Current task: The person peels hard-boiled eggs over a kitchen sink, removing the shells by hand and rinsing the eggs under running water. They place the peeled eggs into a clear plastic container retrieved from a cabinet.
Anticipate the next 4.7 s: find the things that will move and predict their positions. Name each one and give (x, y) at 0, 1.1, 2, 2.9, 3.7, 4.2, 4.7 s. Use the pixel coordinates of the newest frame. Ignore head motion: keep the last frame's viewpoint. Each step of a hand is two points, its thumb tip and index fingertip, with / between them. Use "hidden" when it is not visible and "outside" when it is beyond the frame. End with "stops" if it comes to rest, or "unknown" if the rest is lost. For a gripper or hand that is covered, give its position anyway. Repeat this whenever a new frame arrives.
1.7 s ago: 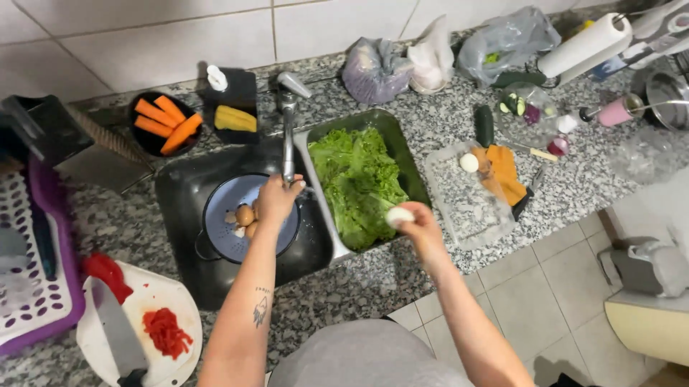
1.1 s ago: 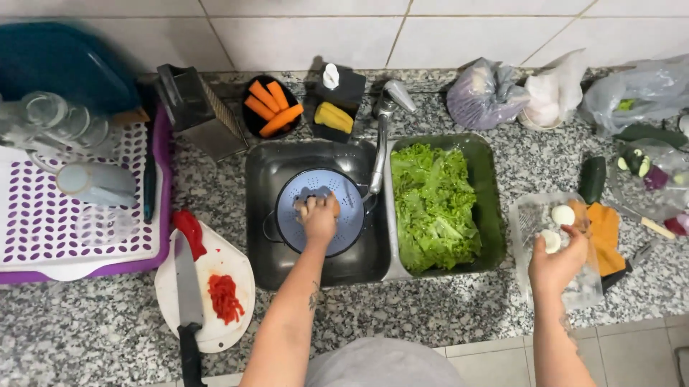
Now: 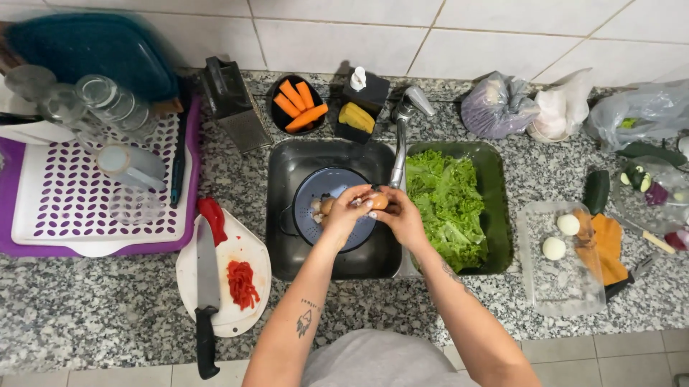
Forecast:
hard-boiled egg: (378, 200) (388, 205) (384, 192) (400, 209) (382, 202) (387, 190) (381, 194)
left hand: (373, 201)/(366, 185) (375, 199)/(367, 199) (383, 187)/(385, 173) (373, 197)/(368, 188) (376, 191)/(376, 190) (382, 191)/(382, 175) (368, 184)/(373, 178)
right hand: (370, 215)/(382, 192) (387, 216)/(388, 194) (390, 193)/(392, 183) (397, 218)/(397, 201) (373, 217)/(383, 189) (389, 198)/(393, 184) (390, 200)/(392, 186)

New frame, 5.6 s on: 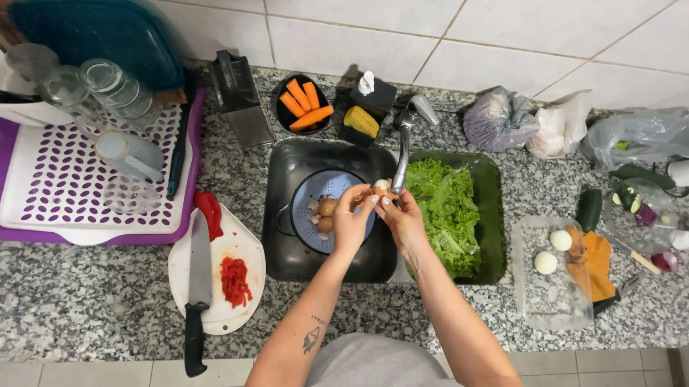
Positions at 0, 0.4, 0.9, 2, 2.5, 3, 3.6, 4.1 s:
hard-boiled egg: (382, 190) (373, 194) (373, 195) (374, 198) (370, 200) (372, 201) (376, 202) (364, 199)
left hand: (378, 198)/(369, 185) (371, 193)/(364, 187) (371, 198)/(365, 183) (363, 195)/(358, 182) (367, 197)/(364, 192) (371, 205)/(367, 188) (355, 198)/(351, 194) (366, 209)/(356, 187)
right hand: (382, 195)/(388, 187) (378, 198)/(379, 185) (381, 197)/(377, 184) (378, 196)/(378, 185) stops

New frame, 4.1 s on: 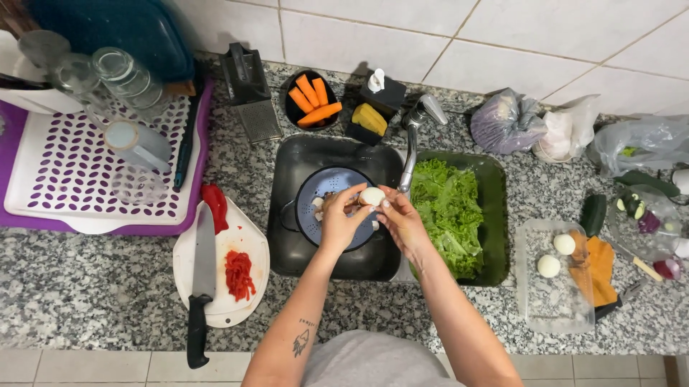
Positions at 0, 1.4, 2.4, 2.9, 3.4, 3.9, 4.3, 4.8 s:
hard-boiled egg: (371, 197) (393, 196) (558, 289) (567, 284) stops
hard-boiled egg: (330, 204) (330, 204) (330, 204) (336, 205) (370, 199) (397, 200) (402, 207) (391, 202)
left hand: (373, 207)/(363, 184) (372, 188)/(381, 178) (393, 205)/(394, 197) (332, 212)/(330, 199) (370, 193)/(359, 196) (379, 192)/(370, 188) (377, 207)/(370, 202) (384, 190)/(382, 203)
right hand: (383, 202)/(382, 187) (403, 196)/(396, 195) (547, 288)/(569, 289) (526, 254)/(541, 244) (373, 219)/(382, 200) (390, 208)/(405, 190) (394, 215)/(405, 198) (386, 214)/(398, 194)

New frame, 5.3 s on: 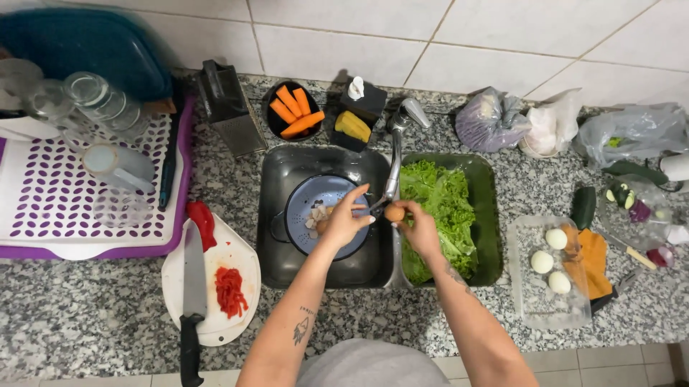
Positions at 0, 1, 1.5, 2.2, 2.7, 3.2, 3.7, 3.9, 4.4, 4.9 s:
hard-boiled egg: (394, 213) (376, 198) (377, 203) (372, 206) (368, 203) (367, 204) (370, 206) (369, 206) (366, 212) (363, 216)
left hand: (373, 220)/(366, 185) (375, 201)/(373, 183) (374, 197)/(377, 186) (376, 211)/(371, 189) (364, 200)/(366, 188) (362, 198)/(369, 190) (361, 198)/(373, 189) (359, 199)/(365, 188) (357, 210)/(355, 202) (358, 221)/(356, 208)
right hand: (393, 223)/(396, 202) (383, 207)/(385, 194) (392, 203)/(387, 199) (389, 200)/(377, 201) (374, 211)/(375, 197) (372, 210)/(377, 198) (385, 206)/(380, 200) (380, 208)/(377, 197) (377, 217)/(372, 203) (373, 221)/(367, 204)

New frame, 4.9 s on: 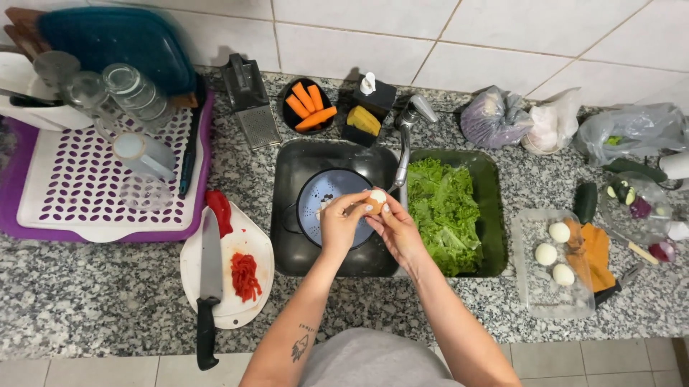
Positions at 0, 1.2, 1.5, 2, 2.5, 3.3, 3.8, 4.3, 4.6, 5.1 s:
hard-boiled egg: (375, 201) (377, 200) (377, 199) (376, 199) (379, 195) (386, 187) (386, 188) (385, 188) (388, 193) (381, 196)
left hand: (370, 205)/(368, 193) (379, 207)/(371, 196) (377, 207)/(369, 200) (370, 204)/(372, 200) (370, 199)/(372, 184) (383, 193)/(383, 177) (381, 193)/(384, 190) (381, 194)/(383, 188) (376, 203)/(375, 205) (369, 191)/(376, 181)
right hand: (384, 206)/(377, 191) (391, 199)/(377, 203) (390, 196)/(377, 198) (387, 200)/(378, 190) (386, 195)/(379, 183) (396, 187)/(392, 180) (397, 188)/(392, 181) (397, 188)/(391, 184) (397, 192)/(396, 186) (387, 199)/(386, 187)

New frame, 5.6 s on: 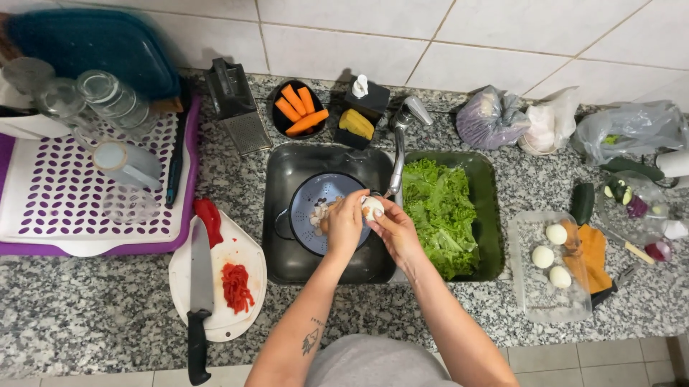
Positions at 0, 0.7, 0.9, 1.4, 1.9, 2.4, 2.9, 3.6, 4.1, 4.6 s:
hard-boiled egg: (371, 207) (368, 213) (366, 215) (371, 210) (369, 210) (366, 211) (383, 198) stops
left hand: (360, 198)/(367, 191) (357, 199)/(363, 191) (350, 197)/(359, 191) (364, 205)/(368, 197) (354, 200)/(363, 195) (354, 195)/(358, 189) (385, 199)/(375, 184) (373, 189)/(374, 183) (367, 188)/(372, 182) (362, 188)/(370, 181)
right hand: (376, 210)/(376, 197) (373, 217)/(372, 200) (374, 216)/(372, 200) (381, 210)/(374, 198) (373, 214)/(373, 197) (377, 210)/(370, 199) (388, 201)/(387, 193) (376, 207)/(387, 187) (371, 202)/(384, 185) (377, 198)/(385, 183)

